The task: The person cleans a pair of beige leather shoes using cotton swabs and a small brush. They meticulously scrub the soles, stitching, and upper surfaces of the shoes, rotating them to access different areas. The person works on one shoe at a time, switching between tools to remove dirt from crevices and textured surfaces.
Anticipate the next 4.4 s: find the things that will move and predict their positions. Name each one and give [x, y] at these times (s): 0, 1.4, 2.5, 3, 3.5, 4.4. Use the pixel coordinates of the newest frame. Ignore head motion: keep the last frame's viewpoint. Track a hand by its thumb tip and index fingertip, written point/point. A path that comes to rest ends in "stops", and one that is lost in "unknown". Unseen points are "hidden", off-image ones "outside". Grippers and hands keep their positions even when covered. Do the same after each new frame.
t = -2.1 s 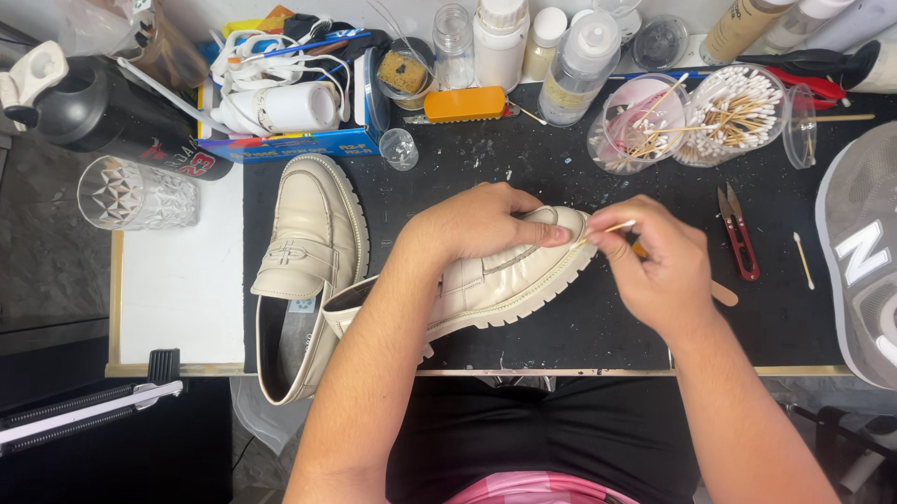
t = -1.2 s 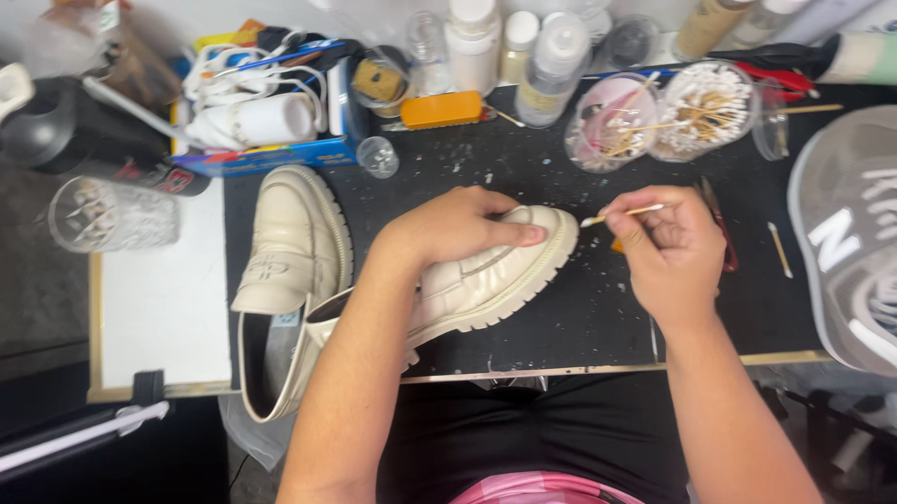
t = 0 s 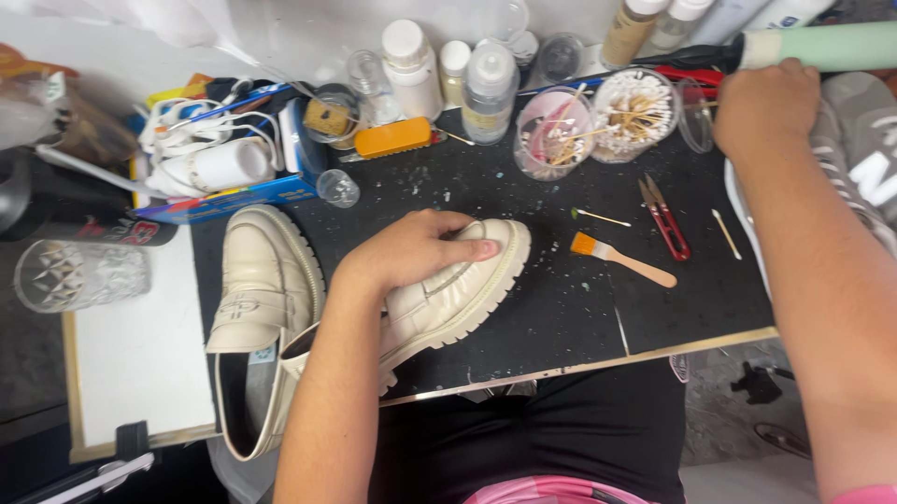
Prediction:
beige leather loafer: [418, 305] [425, 310] [439, 318] [424, 318] stops
thin wooden-handled detail brush: [708, 105] [648, 195] [600, 238] [595, 231] [567, 245] [542, 266]
left hand: [494, 250]/[477, 233] [501, 251]/[483, 237] [515, 253]/[512, 225] [484, 220]/[482, 214] [489, 231]/[486, 221] [481, 224]/[485, 210]
right hand: [739, 110]/[738, 107] [658, 196]/[661, 186] [574, 233]/[581, 225] [571, 227]/[578, 219] [521, 232]/[546, 220] [509, 245]/[532, 240]

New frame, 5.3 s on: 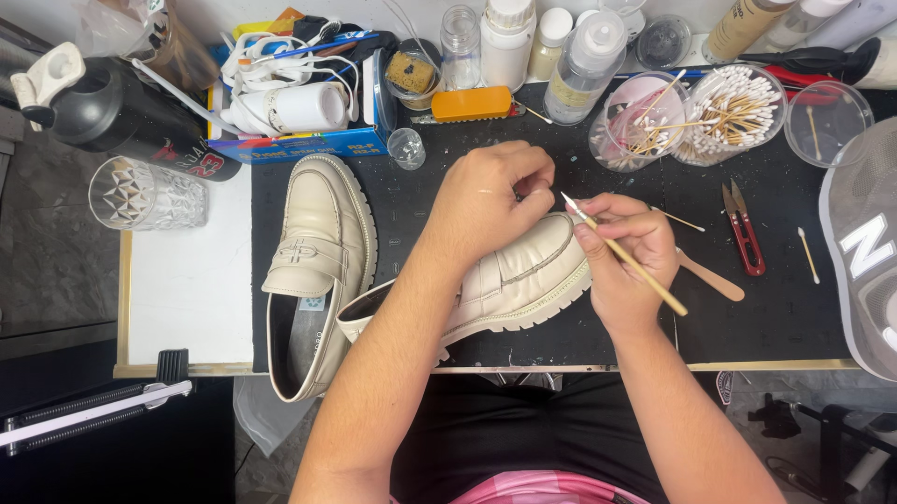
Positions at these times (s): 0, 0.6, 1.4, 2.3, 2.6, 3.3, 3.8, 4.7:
thin wooden-handled detail brush: [624, 253] [617, 251] [632, 243] [620, 258] [624, 258] [642, 227] [653, 219] [707, 230]
left hand: [544, 192]/[543, 183] [552, 196]/[547, 184] [547, 196]/[550, 181] [549, 207]/[538, 201] [547, 203]/[535, 197] [556, 202]/[553, 192] [565, 207]/[561, 199] [565, 302]/[592, 230]
right hand: [578, 227]/[605, 227] [567, 221]/[594, 217] [582, 213]/[610, 210] [568, 227]/[593, 230] [574, 227]/[601, 229] [598, 211]/[616, 211] [604, 206]/[619, 206] [641, 238]/[656, 227]

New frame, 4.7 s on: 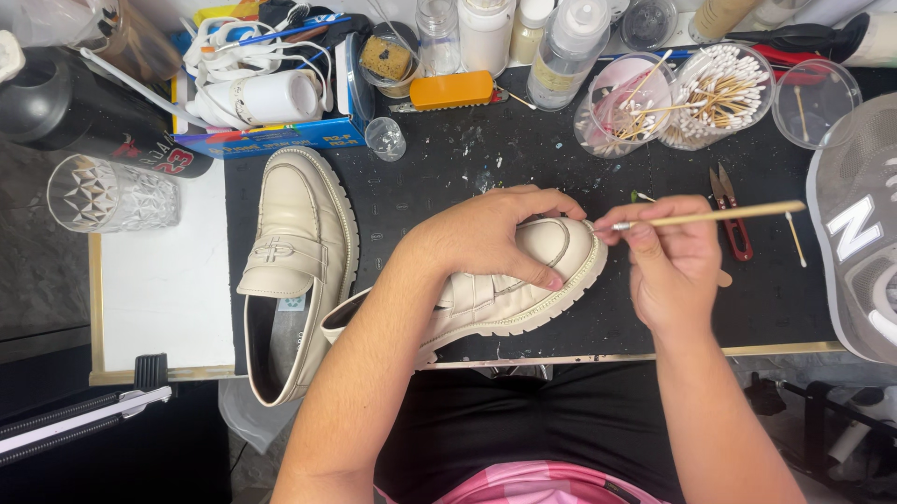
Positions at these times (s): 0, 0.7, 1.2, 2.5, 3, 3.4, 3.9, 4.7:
thin wooden-handled detail brush: [701, 217] [702, 233] [691, 275] [668, 293] [647, 318] [697, 235] [692, 234] [666, 293]
right hand: [634, 226]/[649, 215] [618, 245]/[645, 228] [605, 258]/[630, 246] [594, 253]/[616, 254] [593, 259]/[616, 261] [603, 241]/[633, 226] [603, 233]/[630, 220] [590, 258]/[611, 260]

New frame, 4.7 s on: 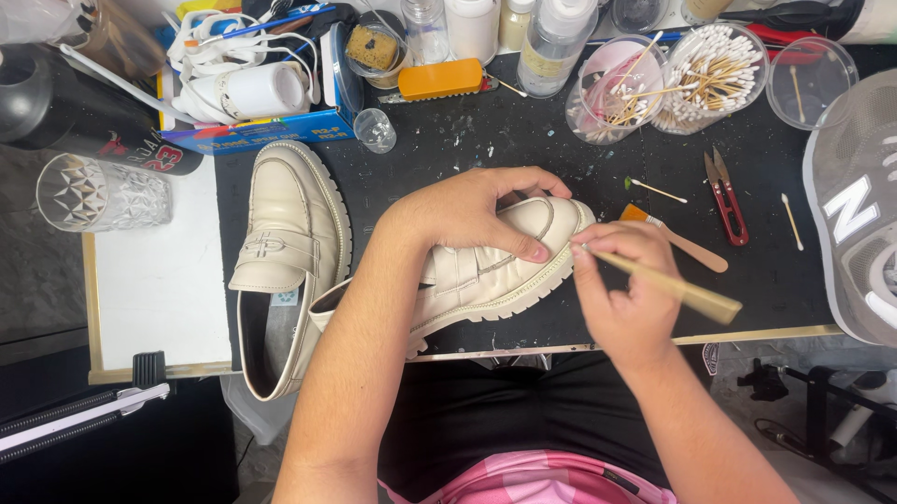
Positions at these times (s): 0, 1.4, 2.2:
cotton swab with stained tip: [659, 190] [649, 189] [648, 59]
thin wooden-handled detail brush: [653, 277] [587, 173] [592, 175]
right hand: [577, 245]/[598, 246] [638, 214]/[646, 185] [658, 84]/[660, 74]

